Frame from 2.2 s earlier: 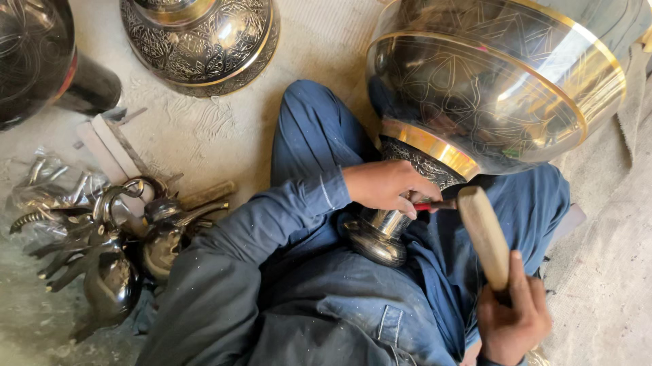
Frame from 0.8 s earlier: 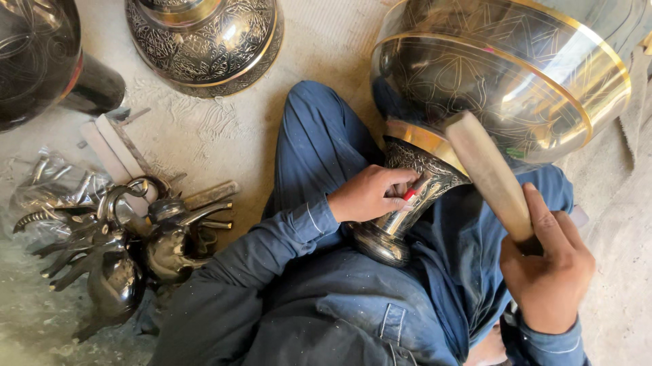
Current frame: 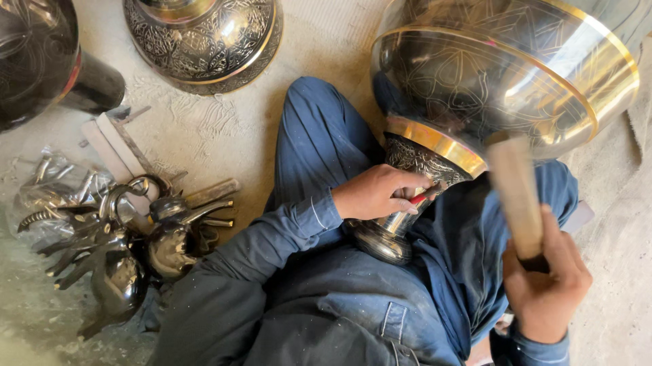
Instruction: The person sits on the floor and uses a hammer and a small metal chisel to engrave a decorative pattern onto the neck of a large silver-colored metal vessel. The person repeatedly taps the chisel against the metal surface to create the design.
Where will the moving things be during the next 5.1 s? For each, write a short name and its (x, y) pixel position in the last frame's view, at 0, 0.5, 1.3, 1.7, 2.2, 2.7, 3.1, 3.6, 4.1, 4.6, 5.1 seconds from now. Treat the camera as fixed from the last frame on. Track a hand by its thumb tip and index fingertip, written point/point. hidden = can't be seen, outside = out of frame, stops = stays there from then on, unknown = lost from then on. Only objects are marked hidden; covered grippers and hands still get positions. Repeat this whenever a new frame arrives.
wooden mallet stick: (523, 217) (547, 236) (515, 215) (524, 212) (524, 215) (529, 194) (517, 182) (523, 196) (526, 164) (512, 142) (516, 174)
small red-banded metal chisel: (421, 197) (427, 208) outside outside (414, 74) (415, 166) (422, 167) (438, 177) (426, 168) (413, 165) (418, 169)
left hand: (415, 212)/(433, 184) (412, 224)/(429, 211) outside outside (418, 83)/(425, 63) (418, 184)/(419, 162) (422, 186)/(427, 163) (428, 191)/(443, 173) (423, 185)/(428, 167) (418, 183)/(419, 167) (418, 185)/(422, 164)
right hand: (511, 248)/(533, 209) (507, 260)/(552, 240) (492, 241)/(537, 219) (497, 236)/(533, 216) (494, 241)/(521, 224) (505, 221)/(542, 188) (545, 218)/(555, 167) (542, 236)/(550, 190) (557, 204)/(549, 148) (539, 175)/(525, 123) (546, 195)/(522, 147)

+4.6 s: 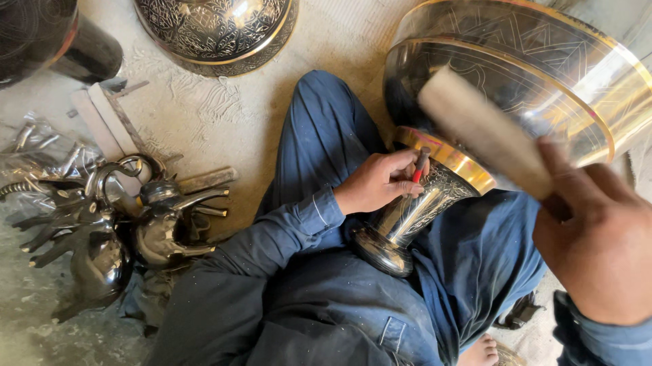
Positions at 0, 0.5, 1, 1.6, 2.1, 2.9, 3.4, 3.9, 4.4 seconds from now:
wooden mallet stick: (525, 163) (523, 195) (527, 202) (533, 218) (549, 240) (512, 217) (523, 221) (544, 236) (542, 206)
small red-banded metal chisel: (418, 173) (422, 177) (426, 180) (433, 183) (439, 193) (421, 176) (434, 188) (441, 198) (430, 187)
left hand: (420, 191)/(423, 175) (420, 193)/(427, 173) (424, 197)/(426, 178) (427, 198)/(447, 163) (429, 207)/(454, 182) (421, 196)/(430, 169) (428, 203)/(446, 175) (427, 211)/(455, 192) (424, 205)/(439, 180)
right hand: (547, 198)/(542, 145) (551, 218)/(533, 169) (561, 241)/(554, 192) (562, 257)/(567, 214) (542, 271)/(568, 233) (526, 245)/(542, 207) (546, 259)/(552, 219) (538, 263)/(560, 223) (544, 236)/(556, 196)

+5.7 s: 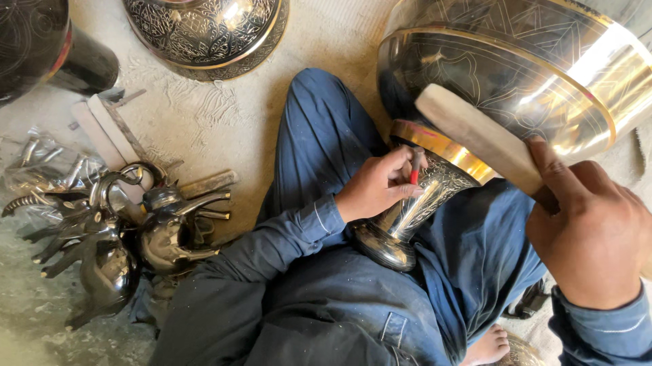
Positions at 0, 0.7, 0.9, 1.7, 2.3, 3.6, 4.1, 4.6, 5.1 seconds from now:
wooden mallet stick: (514, 163) (558, 201) (555, 216) (502, 214) (529, 202) (507, 171) (501, 177) (503, 185) (535, 189)
small red-banded metal chisel: (415, 174) (433, 182) (435, 186) (437, 195) (429, 182) (409, 181) (399, 185) (405, 188) (419, 189)
left hand: (420, 193)/(422, 170) (428, 197)/(441, 171) (429, 202)/(449, 173) (429, 209)/(447, 191) (422, 198)/(436, 165) (416, 199)/(410, 181) (409, 200)/(400, 185) (413, 205)/(410, 187) (418, 204)/(429, 180)
right hand: (550, 198)/(534, 149) (552, 240)/(562, 192) (542, 243)/(559, 211) (516, 249)/(534, 206) (555, 234)/(558, 190) (537, 192)/(517, 146) (528, 185)/(490, 141) (536, 212)/(514, 163) (550, 222)/(558, 178)

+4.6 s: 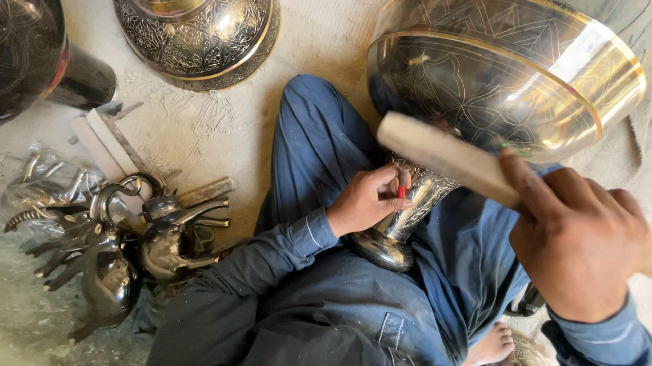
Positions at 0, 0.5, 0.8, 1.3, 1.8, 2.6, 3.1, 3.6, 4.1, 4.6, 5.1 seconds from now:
wooden mallet stick: (496, 181) (529, 185) (527, 198) (519, 211) (511, 176) (481, 169) (488, 164) (505, 149) (523, 165) (524, 176) (518, 159)
small red-banded metal chisel: (401, 188) (415, 189) (421, 193) (429, 197) (405, 162) (386, 175) (386, 171) (416, 166) (424, 168) (425, 170) (404, 163)
left hand: (410, 205)/(406, 187) (415, 204)/(424, 180) (416, 206)/(432, 174) (425, 213)/(440, 183) (417, 179)/(414, 154) (402, 179)/(393, 171) (406, 178)/(394, 169) (425, 184)/(420, 169) (428, 186)/(425, 171) (430, 186)/(428, 174) (417, 180)/(412, 160)
right hand: (530, 207)/(505, 159) (545, 216)/(551, 172) (541, 226)/(551, 183) (530, 233)/(541, 201) (535, 207)/(535, 158) (430, 158)/(414, 128) (444, 153)/(429, 125) (541, 179)/(499, 126) (570, 201)/(535, 150) (561, 205)/(535, 154) (558, 184)/(527, 133)

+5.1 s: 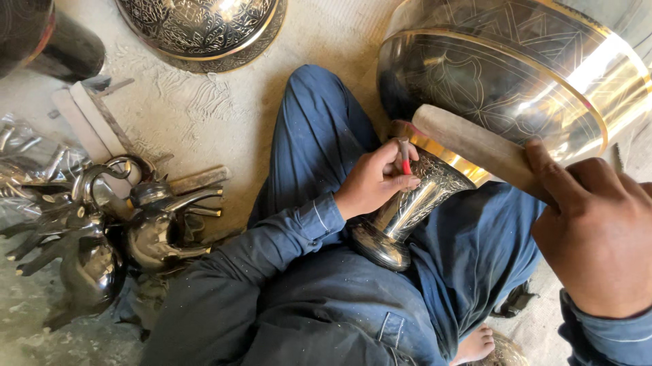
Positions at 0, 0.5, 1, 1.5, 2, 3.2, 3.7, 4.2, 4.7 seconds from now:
wooden mallet stick: (522, 168) (495, 160) (476, 182) (507, 160) (490, 151) (504, 193) (530, 210) (535, 193) (524, 176)
small red-banded metal chisel: (405, 164) (399, 169) (390, 183) (399, 173) (396, 172) (407, 180) (429, 182) (427, 182) (408, 174)
left hand: (417, 181)/(413, 161) (414, 182)/(399, 173) (405, 189)/(400, 180) (413, 187)/(405, 166) (411, 187)/(393, 178) (418, 195)/(410, 182) (430, 197)/(428, 184) (427, 199)/(424, 185) (414, 192)/(414, 172)
right hand: (557, 195)/(533, 143) (525, 178)/(483, 132) (465, 181)/(438, 144) (535, 183)/(505, 142) (523, 172)/(486, 126) (546, 216)/(520, 164) (568, 247)/(556, 209) (565, 239)/(556, 190) (556, 214)/(550, 168)

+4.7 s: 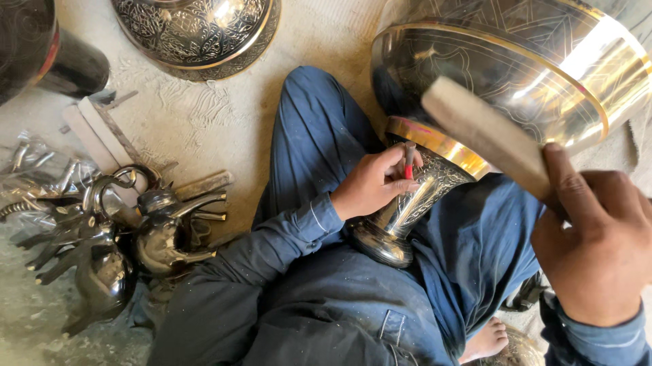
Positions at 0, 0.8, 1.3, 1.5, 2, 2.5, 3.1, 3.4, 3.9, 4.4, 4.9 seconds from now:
wooden mallet stick: (525, 165) (494, 183) (499, 196) (495, 202) (526, 170) (498, 191) (483, 208) (489, 211) (510, 209) (526, 216) (529, 204)
small red-banded metal chisel: (409, 169) (400, 179) (393, 182) (393, 188) (405, 176) (391, 180) (398, 183) (401, 185) (407, 187) (423, 188) (425, 191)
left hand: (416, 187)/(414, 167) (411, 191)/(398, 183) (408, 192)/(399, 178) (408, 195)/(401, 181) (412, 192)/(410, 172) (406, 193)/(391, 181) (397, 198)/(395, 182) (399, 199)/(397, 188) (415, 199)/(408, 188) (425, 203)/(426, 184) (424, 207)/(426, 187)
right hand: (561, 203)/(551, 156) (509, 190)/(485, 154) (494, 194)/(468, 151) (489, 202)/(460, 159) (558, 192)/(522, 145) (503, 195)/(478, 151) (486, 212)/(458, 176) (487, 210)/(461, 170) (539, 237)/(510, 190) (554, 251)/(553, 215) (555, 254)/(554, 209)

